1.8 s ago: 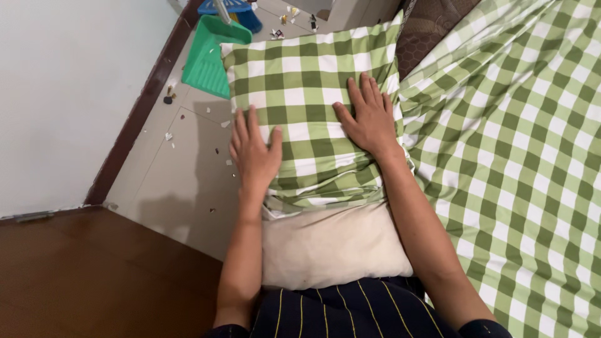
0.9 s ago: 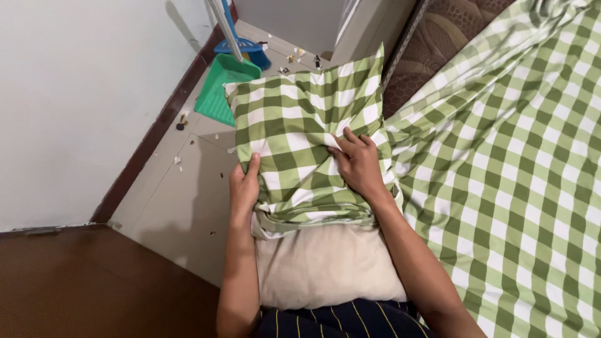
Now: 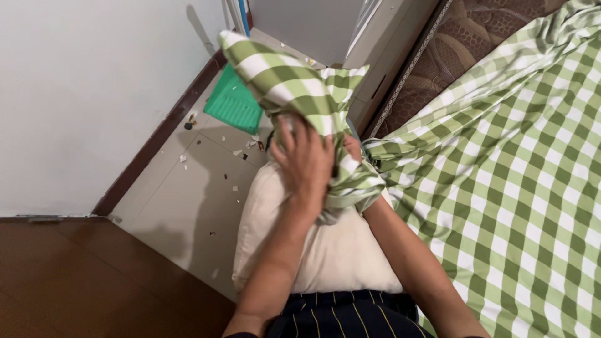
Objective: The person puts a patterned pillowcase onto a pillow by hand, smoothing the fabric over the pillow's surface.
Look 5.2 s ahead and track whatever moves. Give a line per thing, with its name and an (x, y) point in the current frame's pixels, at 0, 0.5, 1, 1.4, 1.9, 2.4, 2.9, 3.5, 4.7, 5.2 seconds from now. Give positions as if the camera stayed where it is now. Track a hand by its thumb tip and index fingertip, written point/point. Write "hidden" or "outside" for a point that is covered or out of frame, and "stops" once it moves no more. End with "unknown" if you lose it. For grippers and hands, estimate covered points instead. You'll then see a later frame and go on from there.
green checkered pillowcase: (308, 99) (320, 87) (332, 106) (320, 110) (327, 109) (328, 106) (305, 87) (322, 101) (338, 114) (312, 94)
cream pillow: (324, 249) (298, 201) (304, 201) (301, 199) (316, 213) (319, 217) (340, 208) (335, 229) (331, 231) (342, 226)
left hand: (329, 136)/(309, 117) (378, 145)/(364, 123) (374, 168)/(369, 143) (375, 194)/(372, 172) (259, 198)/(280, 191) (286, 144)/(289, 143) (319, 130)/(312, 126) (329, 180)/(325, 150) (316, 148)/(308, 143) (320, 150)/(311, 142)
right hand: (328, 137)/(320, 133) (339, 157)/(335, 152) (400, 99)/(401, 85) (331, 119)/(328, 102) (344, 127)/(341, 109) (344, 122)/(337, 107) (385, 123)/(359, 113) (370, 123)/(367, 118) (341, 182)/(351, 151) (367, 119)/(364, 114)

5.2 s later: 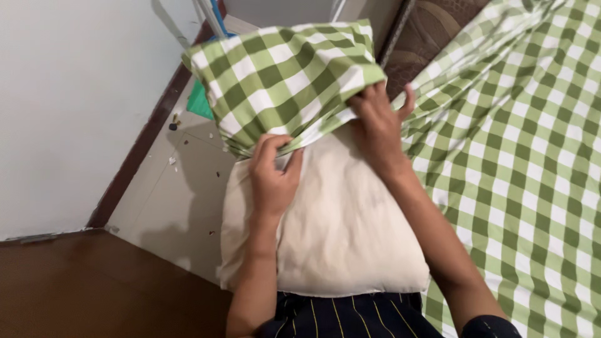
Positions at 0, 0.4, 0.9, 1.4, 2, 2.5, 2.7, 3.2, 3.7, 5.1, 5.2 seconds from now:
green checkered pillowcase: (286, 84) (290, 95) (303, 121) (304, 129) (316, 132) (332, 131) (340, 140) (335, 138) (335, 137) (334, 128) (336, 126)
cream pillow: (333, 221) (335, 202) (322, 232) (324, 232) (335, 239) (340, 238) (349, 230) (337, 230) (333, 227) (341, 243) (347, 246)
left hand: (301, 144)/(290, 137) (298, 140)/(291, 128) (242, 160)/(238, 152) (239, 198)/(243, 185) (272, 192)/(275, 186) (302, 188)/(301, 182) (311, 193)/(313, 186) (320, 190)/(322, 180) (312, 190)/(315, 178) (294, 191)/(291, 185) (300, 196)/(294, 191)
right hand: (350, 104)/(346, 99) (350, 101)/(335, 100) (364, 186)/(355, 178) (368, 172)/(363, 163) (402, 200)/(394, 190) (423, 213)/(417, 200) (419, 200)/(414, 188) (381, 190)/(363, 167) (384, 195)/(369, 169) (416, 210)/(407, 197) (437, 216)/(428, 197)

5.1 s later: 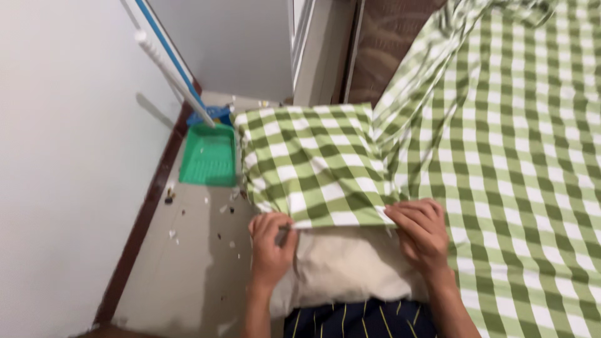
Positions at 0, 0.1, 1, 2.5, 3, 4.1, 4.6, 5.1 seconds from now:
green checkered pillowcase: (315, 167) (316, 165) (331, 181) (324, 181) (328, 183) (329, 181) (325, 182) (322, 184)
cream pillow: (346, 263) (351, 264) (347, 276) (336, 273) (353, 282) (346, 290) (346, 292) (350, 287)
left hand: (294, 228)/(291, 224) (301, 231)/(295, 227) (298, 239)/(296, 230) (282, 250)/(273, 237) (328, 247)/(327, 244) (327, 162)/(313, 139) (322, 177)/(300, 149) (317, 180)/(296, 153)
right hand: (399, 218)/(387, 208) (417, 218)/(403, 204) (384, 237)/(376, 220) (376, 235)/(366, 220) (390, 261)/(378, 249) (317, 200)/(322, 166) (319, 221)/(322, 182) (328, 147)/(334, 116)

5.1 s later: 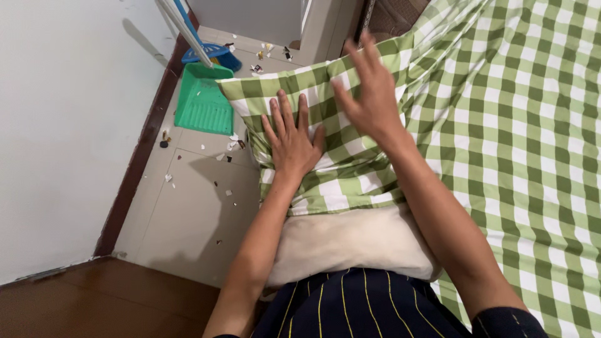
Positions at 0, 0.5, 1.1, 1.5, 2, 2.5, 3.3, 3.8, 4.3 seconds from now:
cream pillow: (346, 241) (344, 238) (347, 238) (347, 239) (348, 247) (350, 237) (327, 234) (318, 233) (351, 233)
left hand: (322, 128)/(301, 96) (322, 126)/(290, 95) (317, 142)/(285, 108) (325, 161)/(295, 124) (332, 199)/(320, 163) (317, 206)/(315, 189) (277, 200)/(277, 194) (260, 202)/(256, 197) (294, 208)/(289, 205)
right hand: (337, 89)/(349, 52) (359, 102)/(383, 79) (353, 135)/(375, 105) (346, 159)/(360, 125) (346, 208)/(344, 167) (376, 206)/(367, 181) (333, 209)/(334, 203) (329, 209)/(331, 203) (419, 191)/(411, 166)

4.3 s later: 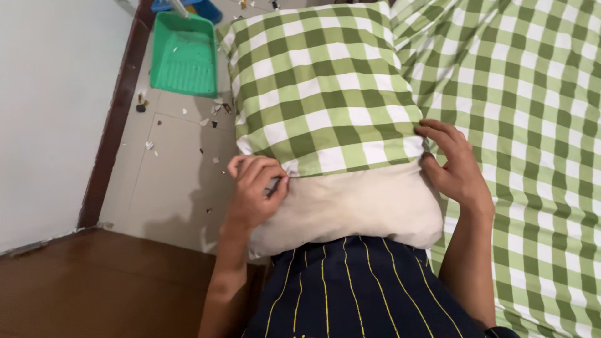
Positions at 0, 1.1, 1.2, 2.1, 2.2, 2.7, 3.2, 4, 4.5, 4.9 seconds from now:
green checkered pillowcase: (319, 92) (335, 83) (334, 83) (332, 83) (331, 78) (327, 72) (322, 69) (321, 80) (335, 83) (333, 88)
cream pillow: (349, 205) (379, 203) (381, 204) (379, 192) (378, 179) (373, 163) (370, 157) (368, 177) (420, 119) (390, 136)
left hand: (287, 179)/(282, 176) (430, 149)/(429, 141) (431, 152)/(429, 146) (421, 148)/(417, 141) (418, 132)/(413, 123) (404, 102)/(400, 97) (402, 89)/(395, 86) (417, 121)/(409, 113) (407, 161)/(403, 135) (378, 172)/(376, 159)
right hand: (423, 159)/(417, 131) (423, 144)/(440, 121) (439, 140)/(451, 121) (423, 153)/(428, 141) (415, 143)/(422, 129) (402, 164)/(419, 136) (394, 182)/(396, 169) (408, 227)/(397, 222) (401, 162)/(404, 154) (403, 164)/(405, 148)

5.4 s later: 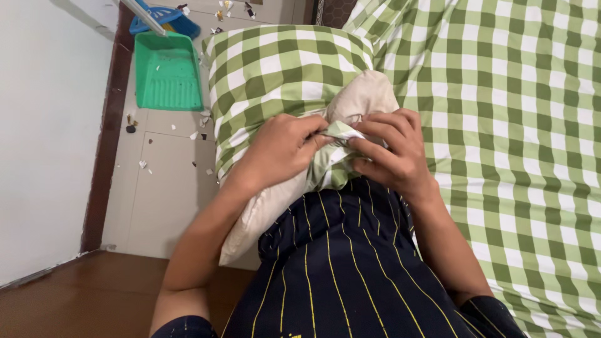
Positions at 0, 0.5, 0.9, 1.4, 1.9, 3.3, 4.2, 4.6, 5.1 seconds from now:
green checkered pillowcase: (286, 86) (285, 83) (289, 86) (292, 94) (300, 94) (299, 111) (293, 103) (294, 102) (300, 102)
cream pillow: (352, 108) (296, 138) (303, 134) (305, 159) (257, 161) (227, 179) (228, 182) (229, 182) (246, 180)
left hand: (328, 137)/(326, 130) (323, 209)/(318, 170) (311, 203)/(311, 155) (318, 213)/(325, 185) (342, 179)/(357, 150) (322, 170)/(329, 153) (327, 163)/(334, 167) (348, 198)/(345, 166) (336, 223)/(340, 209)
right hand: (345, 161)/(347, 139) (332, 156)/(338, 137) (349, 167)/(356, 163) (363, 183)/(402, 138) (381, 163)/(396, 149) (375, 165)/(372, 150) (372, 151)/(369, 149) (383, 143)/(371, 148) (389, 185)/(379, 170)

